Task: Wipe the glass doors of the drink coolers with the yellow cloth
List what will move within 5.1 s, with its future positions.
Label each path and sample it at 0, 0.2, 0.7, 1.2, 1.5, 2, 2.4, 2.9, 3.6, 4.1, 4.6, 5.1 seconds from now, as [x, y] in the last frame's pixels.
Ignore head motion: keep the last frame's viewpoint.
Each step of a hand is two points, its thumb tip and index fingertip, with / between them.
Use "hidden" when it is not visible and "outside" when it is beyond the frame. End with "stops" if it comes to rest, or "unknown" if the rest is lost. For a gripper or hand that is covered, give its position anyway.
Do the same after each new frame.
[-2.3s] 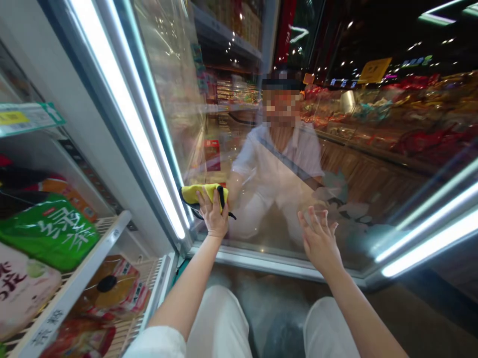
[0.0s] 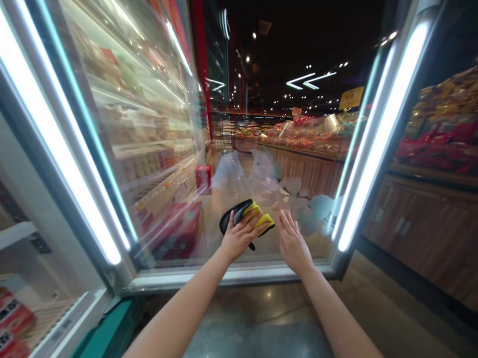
yellow cloth with black trim: [247, 220] [229, 205] [241, 196] [258, 195] [290, 208] [310, 200] [312, 210] [305, 227] [299, 205] [284, 214] [276, 222] [256, 222]
glass cooler door: [232, 129] [232, 126] [235, 129] [236, 132] [239, 133] [247, 133] [253, 134] [257, 136] [249, 139] [247, 145] stops
left hand: [253, 232]/[268, 225] [239, 222]/[249, 206] [252, 213]/[260, 197] [269, 214]/[282, 200] [293, 217]/[314, 215] [311, 213]/[336, 207] [317, 221]/[338, 218] [313, 236]/[328, 234] [308, 221]/[323, 212] [292, 229]/[306, 221] [283, 237]/[298, 228] [264, 236]/[275, 225]
right hand: [284, 236]/[276, 214] [286, 238]/[280, 217] [294, 239]/[288, 216] [301, 238]/[300, 213] [315, 235]/[316, 210] [339, 234]/[337, 209] [339, 229]/[339, 213] [339, 238]/[335, 221] [329, 242]/[319, 225] [317, 235]/[328, 218] [309, 243]/[320, 224] [292, 247]/[296, 226]

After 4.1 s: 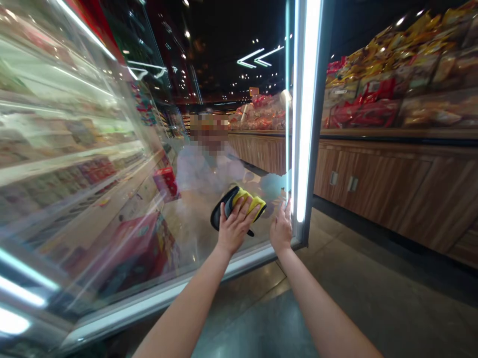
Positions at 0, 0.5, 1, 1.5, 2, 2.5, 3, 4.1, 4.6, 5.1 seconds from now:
yellow cloth with black trim: [238, 208] [232, 218] [208, 226] [191, 231] [175, 237] [160, 249] [136, 261] [117, 268] [88, 278] [90, 302]
glass cooler door: [179, 139] [177, 145] [178, 141] [173, 147] [169, 144] [167, 152] [156, 146] [147, 165] [150, 176] [155, 181]
left hand: [250, 221]/[261, 209] [243, 231]/[254, 218] [222, 236]/[230, 222] [205, 242]/[213, 229] [191, 247]/[197, 233] [174, 259]/[183, 246] [155, 271]/[161, 257] [137, 280]/[135, 264] [116, 289]/[105, 272] [113, 309]/[106, 288]
right hand: [278, 218]/[284, 199] [271, 228]/[278, 207] [255, 238]/[254, 217] [247, 238]/[248, 219] [237, 239]/[244, 219] [227, 239]/[239, 219] [205, 249]/[208, 231] [166, 270]/[145, 262] [168, 278]/[140, 266] [166, 282]/[139, 267]

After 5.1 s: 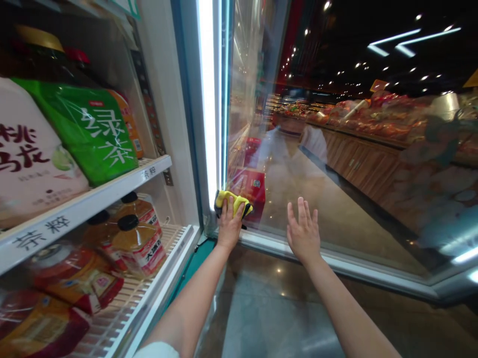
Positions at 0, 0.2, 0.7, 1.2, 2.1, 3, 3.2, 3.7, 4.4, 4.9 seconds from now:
yellow cloth with black trim: [233, 205] [242, 210] [256, 219] [252, 213] [278, 220] [319, 232] [338, 227] [368, 227] [380, 243] [393, 244]
glass cooler door: [340, 139] [342, 142] [342, 140] [340, 136] [335, 124] [328, 124] [330, 119] [337, 117] [345, 117] [367, 117]
left hand: [239, 218]/[247, 202] [248, 222]/[254, 206] [259, 231]/[267, 216] [260, 228]/[269, 214] [281, 228]/[298, 225] [323, 243]/[347, 248] [340, 239]/[366, 240] [370, 239]/[401, 240] [389, 255]/[411, 257] [405, 258]/[430, 262]
right hand: [291, 225]/[288, 203] [291, 225]/[289, 202] [296, 226]/[290, 204] [315, 235]/[303, 219] [344, 252]/[327, 236] [386, 268]/[368, 245] [393, 267]/[376, 242] [418, 273]/[400, 244] [436, 278]/[436, 247] [462, 264]/[445, 246]

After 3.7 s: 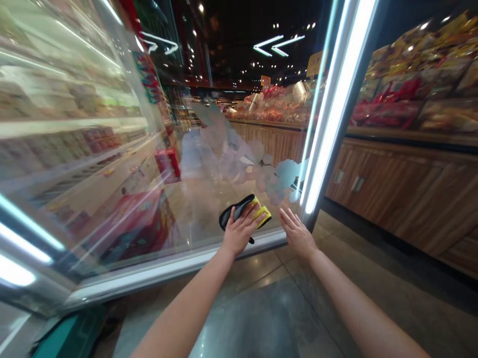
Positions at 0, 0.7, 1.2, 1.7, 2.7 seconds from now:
yellow cloth with black trim: [245, 216] [262, 223] [274, 218] [276, 214] [269, 193]
glass cooler door: [187, 124] [193, 123] [201, 121] [206, 114] [200, 104]
left hand: [251, 225]/[266, 216] [270, 230]/[282, 223] [283, 225]/[295, 220] [282, 219]/[298, 214] [275, 203]/[293, 197]
right hand: [293, 232]/[277, 216] [304, 229]/[295, 207] [303, 215]/[299, 203] [305, 215]/[296, 205] [291, 207]/[290, 189]

